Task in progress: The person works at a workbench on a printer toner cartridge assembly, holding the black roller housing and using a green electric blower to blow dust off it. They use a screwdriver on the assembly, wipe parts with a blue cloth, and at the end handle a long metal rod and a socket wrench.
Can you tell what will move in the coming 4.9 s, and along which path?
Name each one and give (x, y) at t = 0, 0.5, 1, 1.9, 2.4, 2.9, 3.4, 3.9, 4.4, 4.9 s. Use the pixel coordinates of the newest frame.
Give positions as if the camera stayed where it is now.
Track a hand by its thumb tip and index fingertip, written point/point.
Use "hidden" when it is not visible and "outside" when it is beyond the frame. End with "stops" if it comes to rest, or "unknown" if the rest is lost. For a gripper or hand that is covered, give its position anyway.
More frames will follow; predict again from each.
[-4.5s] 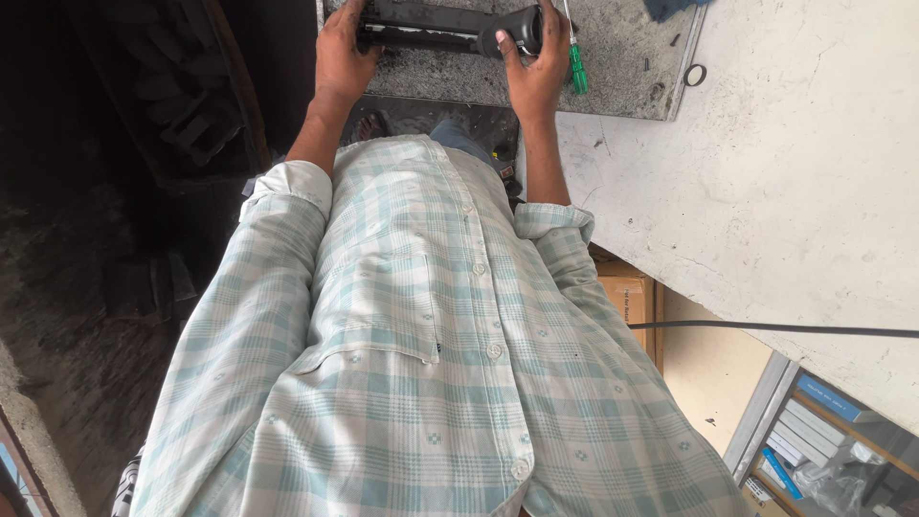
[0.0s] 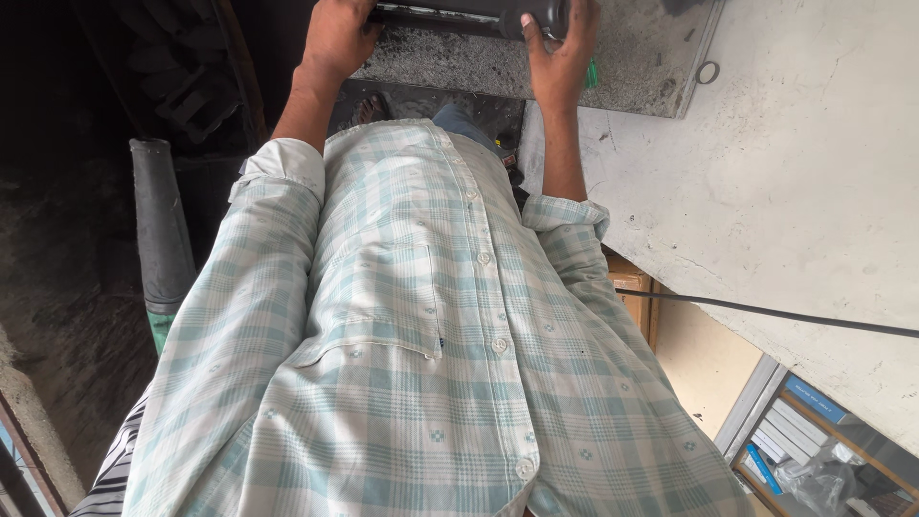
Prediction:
black toner bottle with nozzle: (534, 16) (549, 19) (555, 18) (485, 11) (447, 2) (491, 17) (531, 32) (533, 42) stops
right hand: (520, 9)/outside (537, 10)/outside (539, 12)/outside (468, 13)/outside (426, 1)/outside unknown

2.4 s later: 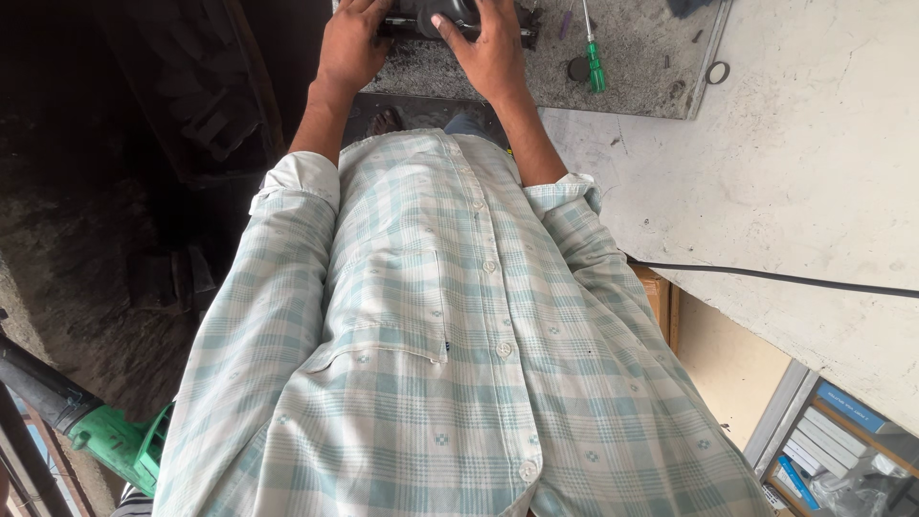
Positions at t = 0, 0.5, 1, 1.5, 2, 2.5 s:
black toner bottle with nozzle: (449, 14) (494, 27) (534, 39) (537, 50) stops

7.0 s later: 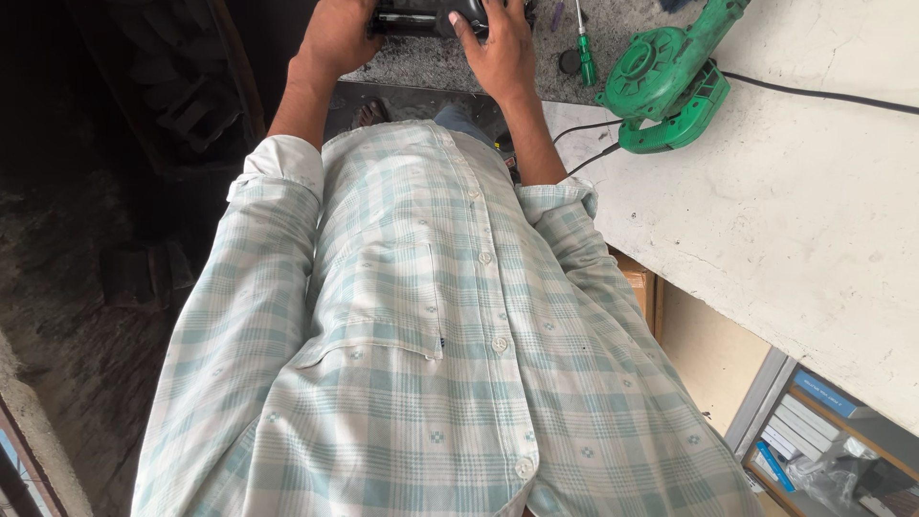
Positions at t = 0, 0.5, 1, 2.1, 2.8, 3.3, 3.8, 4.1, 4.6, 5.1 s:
black toner cartridge housing: hidden (429, 15) (443, 22) (440, 26) (443, 21) (441, 20) (444, 24) stops
black toner bottle with nozzle: (464, 16) (457, 9) (511, 23) (534, 42) (529, 35) (496, 22) (499, 23) (518, 27) (510, 27) (519, 30)
right hand: (447, 13)/outside (443, 9)/outside (504, 14)/outside (569, 31)/(568, 19) (553, 22)/(569, 2) (486, 15)/outside (485, 27)/outside (506, 25)/outside (494, 28)/outside (507, 32)/outside

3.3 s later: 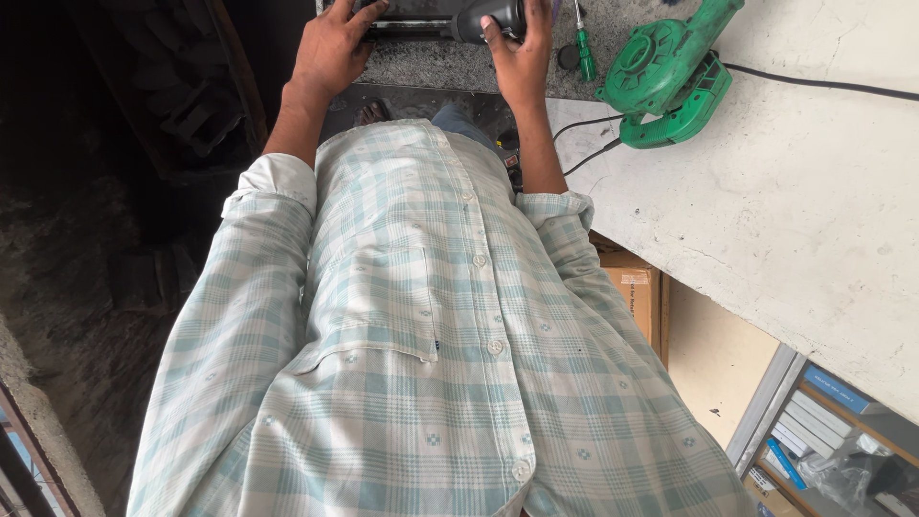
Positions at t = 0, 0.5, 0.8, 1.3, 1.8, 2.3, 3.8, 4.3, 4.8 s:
black toner bottle with nozzle: (490, 20) (492, 21) (512, 25) (504, 25) (513, 28) (513, 28) (509, 9) (506, 12) (503, 15)
left hand: (369, 43)/outside (372, 44)/(389, 1) (373, 48)/(385, 4) (387, 56)/outside (385, 51)/(388, 5) (381, 52)/(385, 3) (477, 97)/(465, 74) unknown
right hand: (479, 14)/outside (479, 25)/outside (500, 23)/outside (488, 26)/outside (501, 30)/outside (499, 31)/outside outside unknown

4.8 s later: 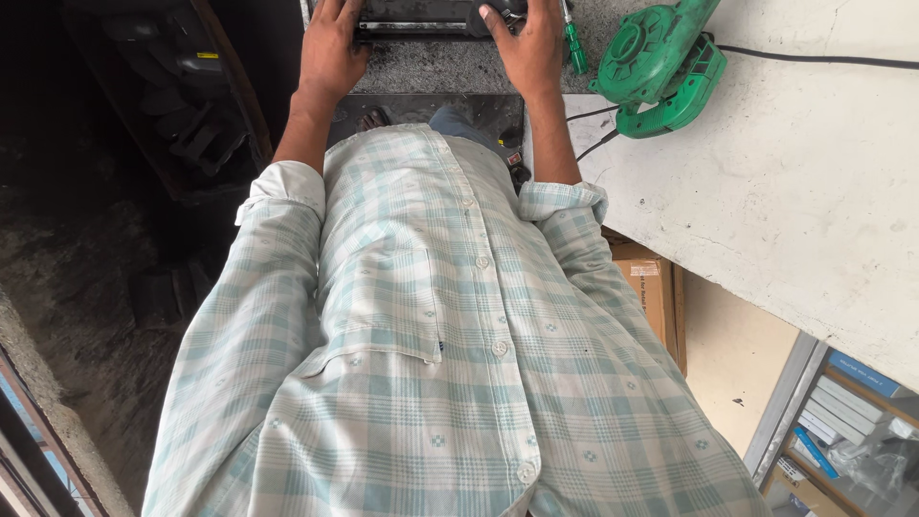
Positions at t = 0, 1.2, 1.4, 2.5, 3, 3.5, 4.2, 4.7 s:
black toner bottle with nozzle: (497, 16) (484, 20) (484, 23) (481, 32) (506, 29) (552, 45) (578, 41) (531, 38)
left hand: (370, 42)/outside (390, 46)/outside (392, 48)/outside (392, 55)/outside (394, 53)/outside (396, 60)/outside (383, 50)/outside (385, 49)/outside
right hand: (477, 5)/outside (464, 18)/outside (465, 19)/outside (459, 23)/outside (522, 2)/outside (587, 29)/(535, 9) (606, 33)/(560, 5) (574, 24)/(545, 5)

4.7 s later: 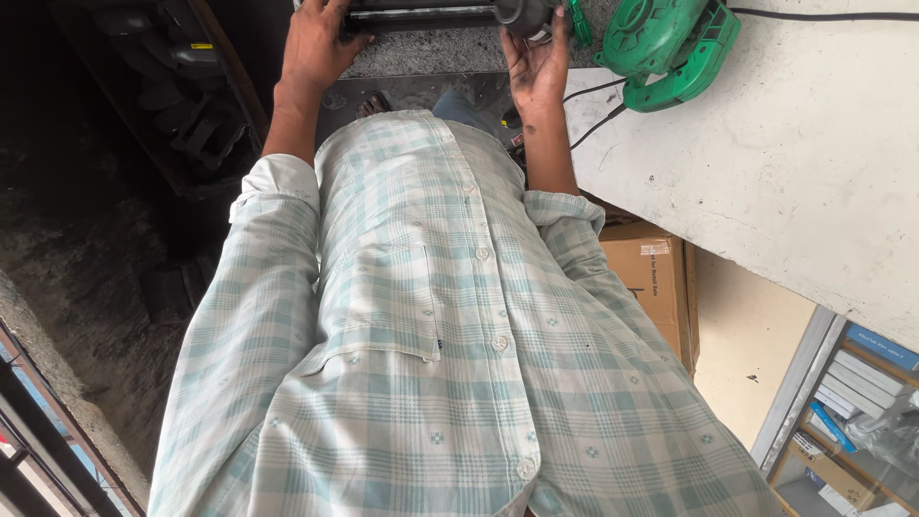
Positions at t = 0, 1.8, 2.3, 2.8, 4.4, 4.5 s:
right hand: outside (497, 13)/outside (510, 7)/outside unknown

